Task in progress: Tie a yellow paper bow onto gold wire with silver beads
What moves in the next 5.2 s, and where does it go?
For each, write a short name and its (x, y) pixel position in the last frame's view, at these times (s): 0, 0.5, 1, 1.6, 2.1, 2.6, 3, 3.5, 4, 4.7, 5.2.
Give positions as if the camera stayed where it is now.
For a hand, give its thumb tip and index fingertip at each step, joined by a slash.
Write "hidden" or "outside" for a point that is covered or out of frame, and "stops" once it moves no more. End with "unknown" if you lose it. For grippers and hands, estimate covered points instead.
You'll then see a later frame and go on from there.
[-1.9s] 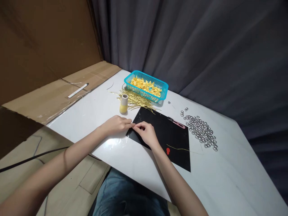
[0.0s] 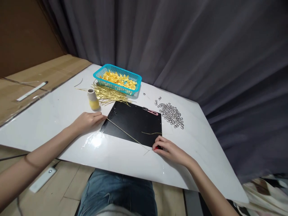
red needle threader: (156, 148) (155, 150) hidden hidden (151, 156) (155, 155) (156, 156) (158, 154) stops
right hand: (155, 149)/(153, 152) (158, 149)/(156, 150) (149, 151)/(150, 155) (153, 156)/(153, 160) (152, 157)/(153, 160) (156, 156)/(153, 158) (157, 156)/(154, 157) (157, 155)/(156, 157) (157, 152)/(156, 155) (156, 152)/(152, 152) (156, 152)/(154, 148)

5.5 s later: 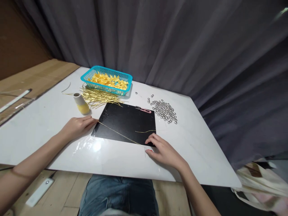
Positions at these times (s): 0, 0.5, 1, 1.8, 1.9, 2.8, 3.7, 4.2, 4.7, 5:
red needle threader: (152, 151) (151, 147) (151, 147) (145, 156) (145, 156) (145, 157) (145, 157) (141, 156) (142, 156) (144, 156)
left hand: (95, 122)/(95, 123) (95, 121)/(93, 124) (94, 122)/(93, 123) (94, 121)/(94, 122) (94, 121)/(94, 121) (138, 152)/(142, 150) (139, 152)/(140, 154) (138, 152)/(139, 155) stops
right hand: (149, 149)/(146, 145) (151, 149)/(148, 151) (150, 149)/(149, 153) (151, 150)/(149, 151) (151, 149)/(149, 151) (150, 151)/(148, 153) (149, 151)/(148, 153) (151, 152)/(152, 151) (143, 157)/(141, 153) (144, 155)/(142, 154)

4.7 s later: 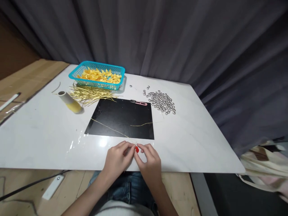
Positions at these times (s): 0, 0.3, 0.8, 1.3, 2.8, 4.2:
red needle threader: (137, 149) (139, 149) (140, 149) (142, 151) (146, 152) (146, 151)
right hand: (138, 150)/(136, 147) (139, 149)/(137, 148) (139, 148)/(138, 148) (139, 148)/(139, 151) (140, 146)/(139, 149) (139, 147)/(139, 152)

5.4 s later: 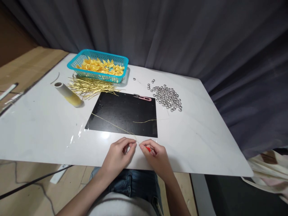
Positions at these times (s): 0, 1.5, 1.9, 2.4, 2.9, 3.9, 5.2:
red needle threader: (148, 149) hidden (141, 156) hidden hidden (141, 155) (141, 154)
left hand: (133, 144)/(136, 144) (138, 147)/(139, 151) (135, 148)/(141, 151) (134, 149)/(134, 157) (135, 147)/(135, 154) (135, 143)/(138, 145) (137, 144)/(136, 147)

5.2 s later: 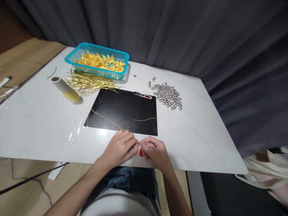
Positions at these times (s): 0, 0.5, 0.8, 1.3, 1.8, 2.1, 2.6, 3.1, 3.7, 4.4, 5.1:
red needle threader: (141, 152) (139, 148) (139, 148) (139, 147) (140, 144) (141, 143) (141, 142) (140, 138) (139, 137) (136, 135) (127, 127)
left hand: (137, 142)/(136, 146) (137, 144)/(135, 148) (137, 144)/(135, 147) (137, 144)/(135, 147) (135, 143)/(134, 144) (134, 143)/(132, 143) (130, 139)/(127, 144) (130, 136)/(129, 138) (132, 134)/(133, 135) (132, 135)/(133, 138) (131, 136)/(132, 138)
right hand: (140, 144)/(140, 146) (142, 141)/(144, 143) (143, 141)/(144, 143) (141, 146)/(143, 141) (140, 144)/(141, 148) (140, 144)/(141, 147) (141, 144)/(141, 146) (139, 139)/(139, 142) (137, 138)/(139, 141) (135, 136)/(136, 138) (144, 134)/(143, 134)

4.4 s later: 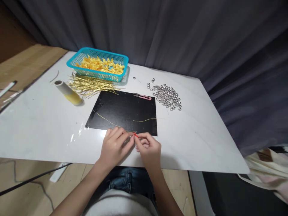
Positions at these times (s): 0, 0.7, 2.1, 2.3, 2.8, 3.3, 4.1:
red needle threader: (136, 135) (127, 128) (141, 111) stops
left hand: (132, 135)/(133, 138) (131, 136)/(132, 138) (120, 138)/(125, 128) stops
right hand: (135, 136)/(136, 138) (144, 134)/(143, 134) (132, 140)/(133, 140) (138, 137)/(136, 137) (153, 140)/(150, 143) (160, 143)/(158, 147) (159, 142)/(155, 144)

